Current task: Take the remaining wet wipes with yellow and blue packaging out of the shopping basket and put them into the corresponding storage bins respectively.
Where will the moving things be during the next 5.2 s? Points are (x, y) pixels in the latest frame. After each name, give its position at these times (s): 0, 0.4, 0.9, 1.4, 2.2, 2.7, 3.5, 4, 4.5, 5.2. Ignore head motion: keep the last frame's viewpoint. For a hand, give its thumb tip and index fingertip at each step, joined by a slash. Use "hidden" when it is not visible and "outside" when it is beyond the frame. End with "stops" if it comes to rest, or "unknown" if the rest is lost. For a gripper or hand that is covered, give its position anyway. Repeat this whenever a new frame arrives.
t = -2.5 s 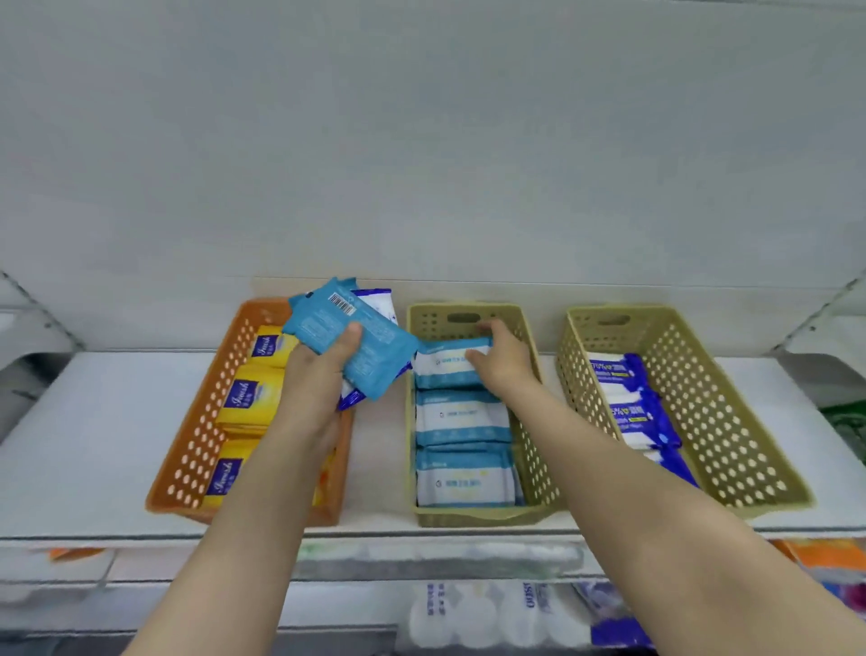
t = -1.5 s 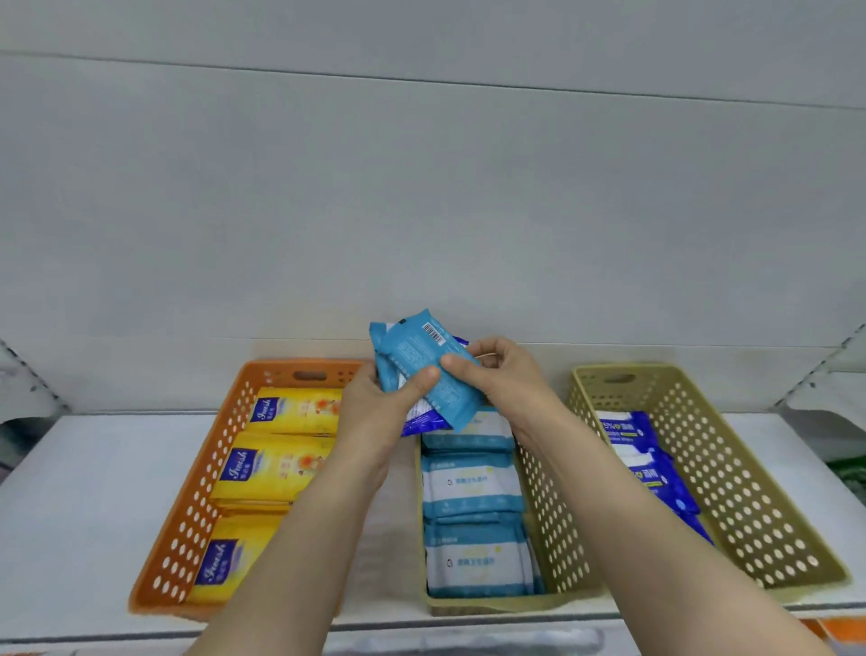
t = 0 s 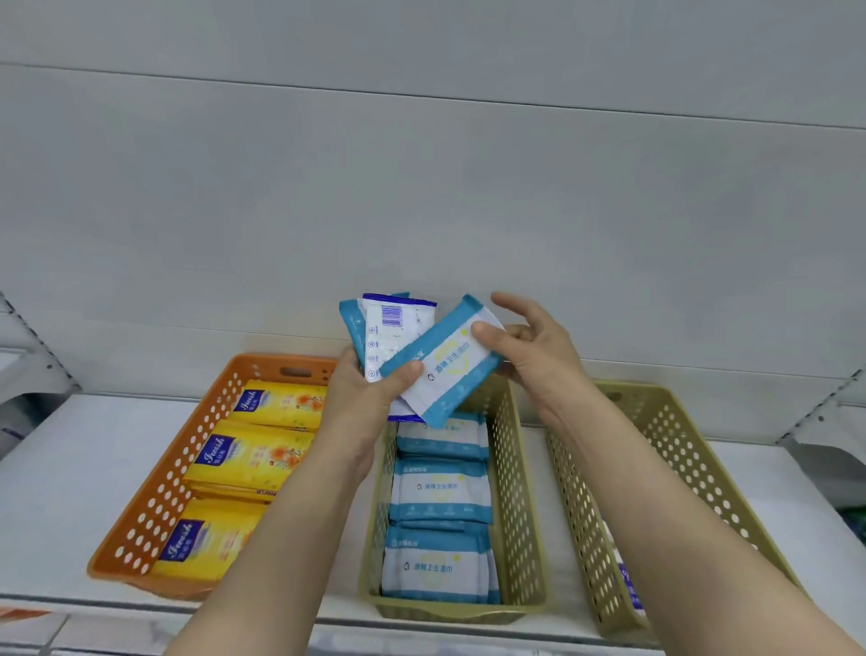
teal wet wipes pack: (445, 360) (439, 445) (437, 481) (437, 481) (437, 481) (437, 481) (437, 481) (437, 481) (437, 481) hidden
white and navy alcohol wipes pack: (396, 345) (342, 356) (365, 383) (466, 337) (435, 362) (661, 393) (636, 512) (624, 509) stops
teal wet wipes pack: (355, 329) (286, 342) (318, 363) (375, 378) (386, 349) (530, 382) (580, 443) (527, 413) (455, 463) (419, 486)
left hand: (418, 365)/(394, 341) (354, 352)/(333, 345) (377, 380)/(364, 370) (376, 368)/(381, 359) (409, 353)/(411, 344) (534, 375)/(538, 370) (588, 439)/(577, 426) (518, 411)/(503, 402) (398, 424)/(394, 430) (394, 461)/(392, 437)
right hand: (472, 328)/(486, 303) (465, 430)/(472, 409) (436, 421)/(458, 418) (468, 344)/(479, 339) (458, 358)/(470, 347) (672, 380)/(676, 368) (622, 538)/(625, 517) (541, 403)/(534, 396) (457, 459)/(468, 441) (418, 461)/(446, 408)

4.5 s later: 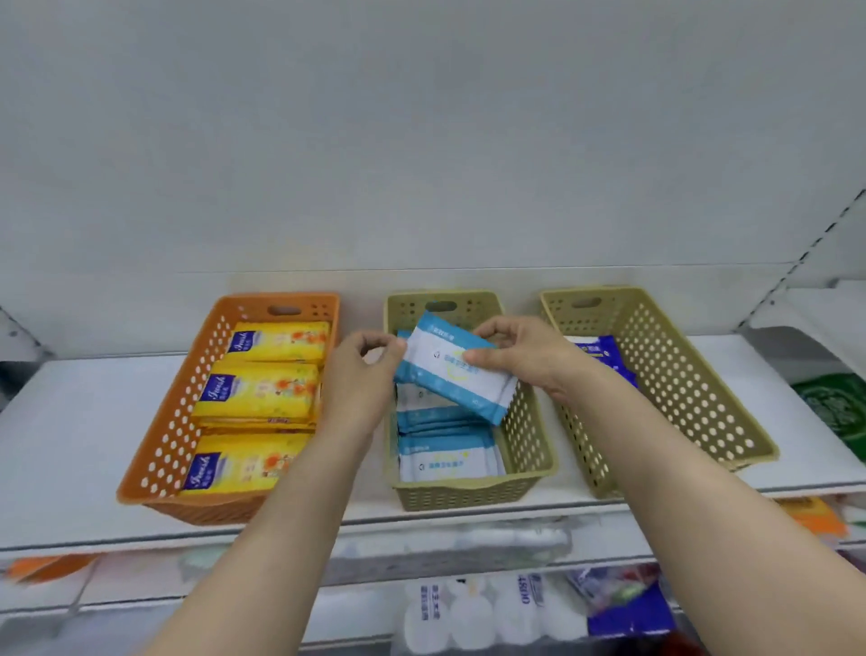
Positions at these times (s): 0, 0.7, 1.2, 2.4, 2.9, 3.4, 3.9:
teal wet wipes pack: (457, 367) (425, 395) (425, 395) hidden hidden hidden hidden
left hand: (400, 336)/(397, 342) (399, 374)/(394, 355) (396, 379)/(395, 358) outside outside outside outside
right hand: (460, 363)/(467, 347) (420, 375)/(440, 326) (417, 395)/(434, 348) outside outside outside outside

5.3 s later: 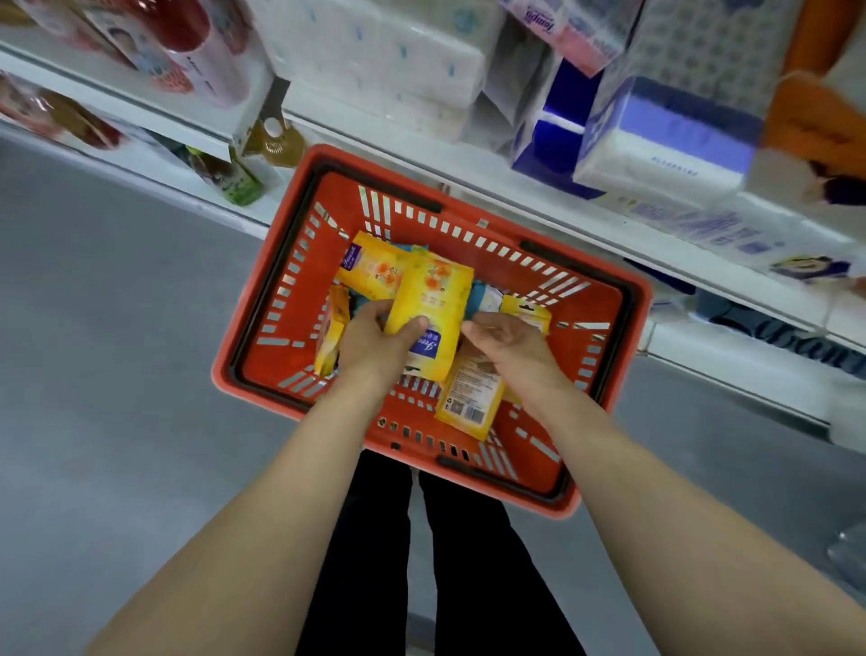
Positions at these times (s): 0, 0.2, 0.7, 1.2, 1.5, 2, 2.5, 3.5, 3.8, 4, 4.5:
yellow wet wipes pack: (429, 314) (393, 324) (389, 318) (537, 190) outside hidden hidden outside outside outside outside
yellow wet wipes pack: (474, 392) (478, 379) (475, 330) (715, 211) outside hidden hidden outside outside outside outside
left hand: (426, 313)/(397, 303) (391, 328)/(366, 318) (385, 329)/(355, 307) (542, 224)/(502, 152) outside unknown
right hand: (461, 327)/(469, 322) (481, 364)/(509, 331) (489, 299)/(507, 295) (690, 209)/(658, 202) outside unknown

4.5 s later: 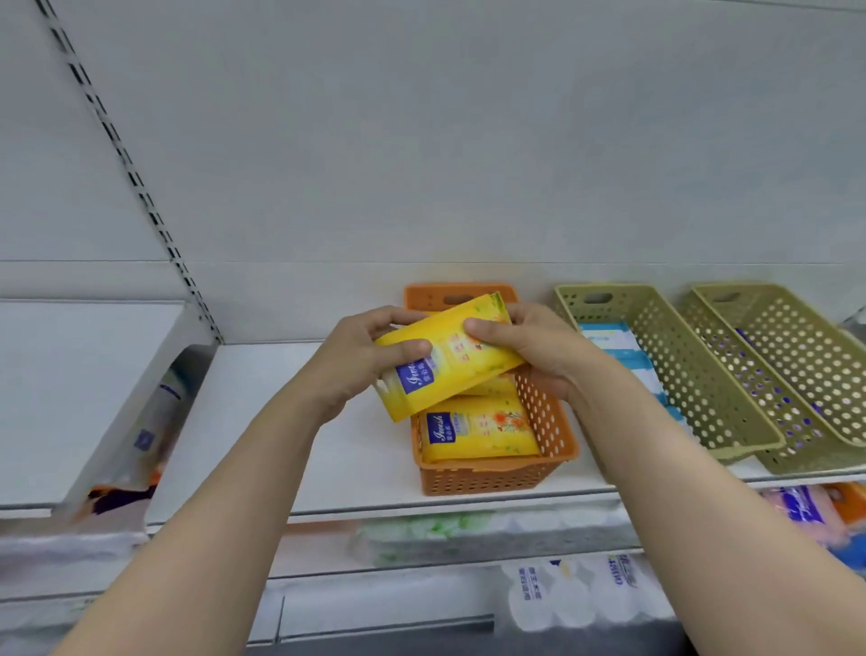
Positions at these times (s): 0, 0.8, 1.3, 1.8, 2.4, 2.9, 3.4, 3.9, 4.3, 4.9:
yellow wet wipes pack: (447, 356) (451, 314) stops
left hand: (427, 342)/(423, 317) (430, 336)/(415, 324) (434, 340)/(414, 325) (437, 344)/(415, 327) (226, 364)/(190, 295) outside outside outside outside outside
right hand: (464, 329)/(463, 324) (459, 298)/(480, 296) (447, 306)/(443, 296) (443, 330)/(440, 303) (374, 275)/(374, 228) outside outside outside outside outside

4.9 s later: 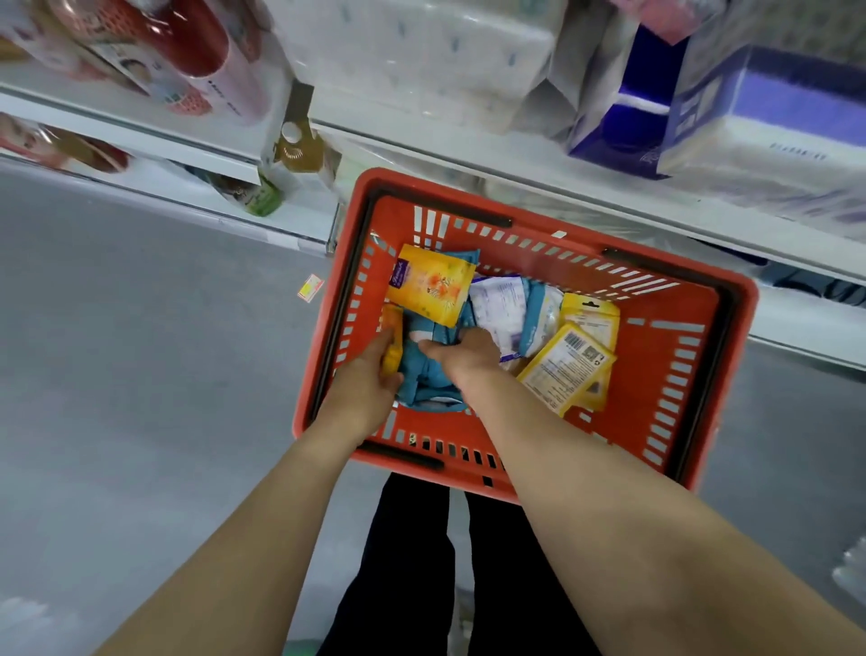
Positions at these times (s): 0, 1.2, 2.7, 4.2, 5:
teal wet wipes pack: hidden (774, 394) hidden outside outside
teal wet wipes pack: hidden (666, 283) outside hidden hidden
left hand: (399, 373)/(390, 319) (613, 343)/(596, 286) unknown
right hand: (418, 336)/(444, 341) (705, 362)/(682, 330) unknown

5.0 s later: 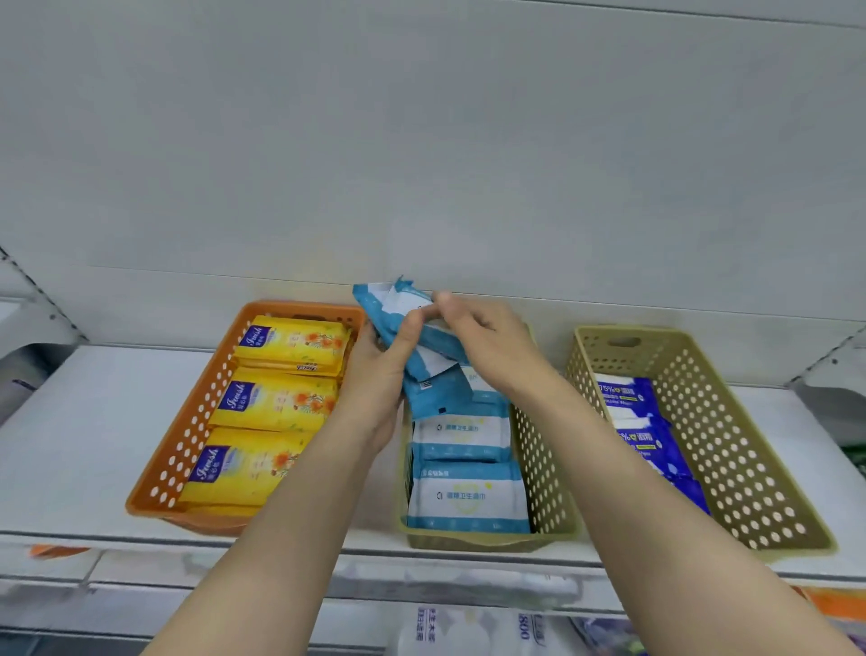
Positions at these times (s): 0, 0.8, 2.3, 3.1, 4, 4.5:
teal wet wipes pack: (413, 326) (461, 336) (440, 378) (440, 378) hidden hidden
teal wet wipes pack: (425, 363) (354, 325) (470, 423) (458, 428) stops
teal wet wipes pack: (437, 392) (386, 390) (365, 362) (420, 335) (463, 357) (457, 366)
left hand: (420, 312)/(416, 305) (369, 326)/(359, 321) (366, 340)/(351, 321) (397, 312)/(407, 320) (422, 376)/(421, 361) (420, 375)/(422, 361)
right hand: (434, 300)/(416, 313) (470, 330)/(468, 311) (461, 405)/(457, 389) (418, 365)/(415, 350) (475, 341)/(488, 316) (441, 372)/(446, 343)

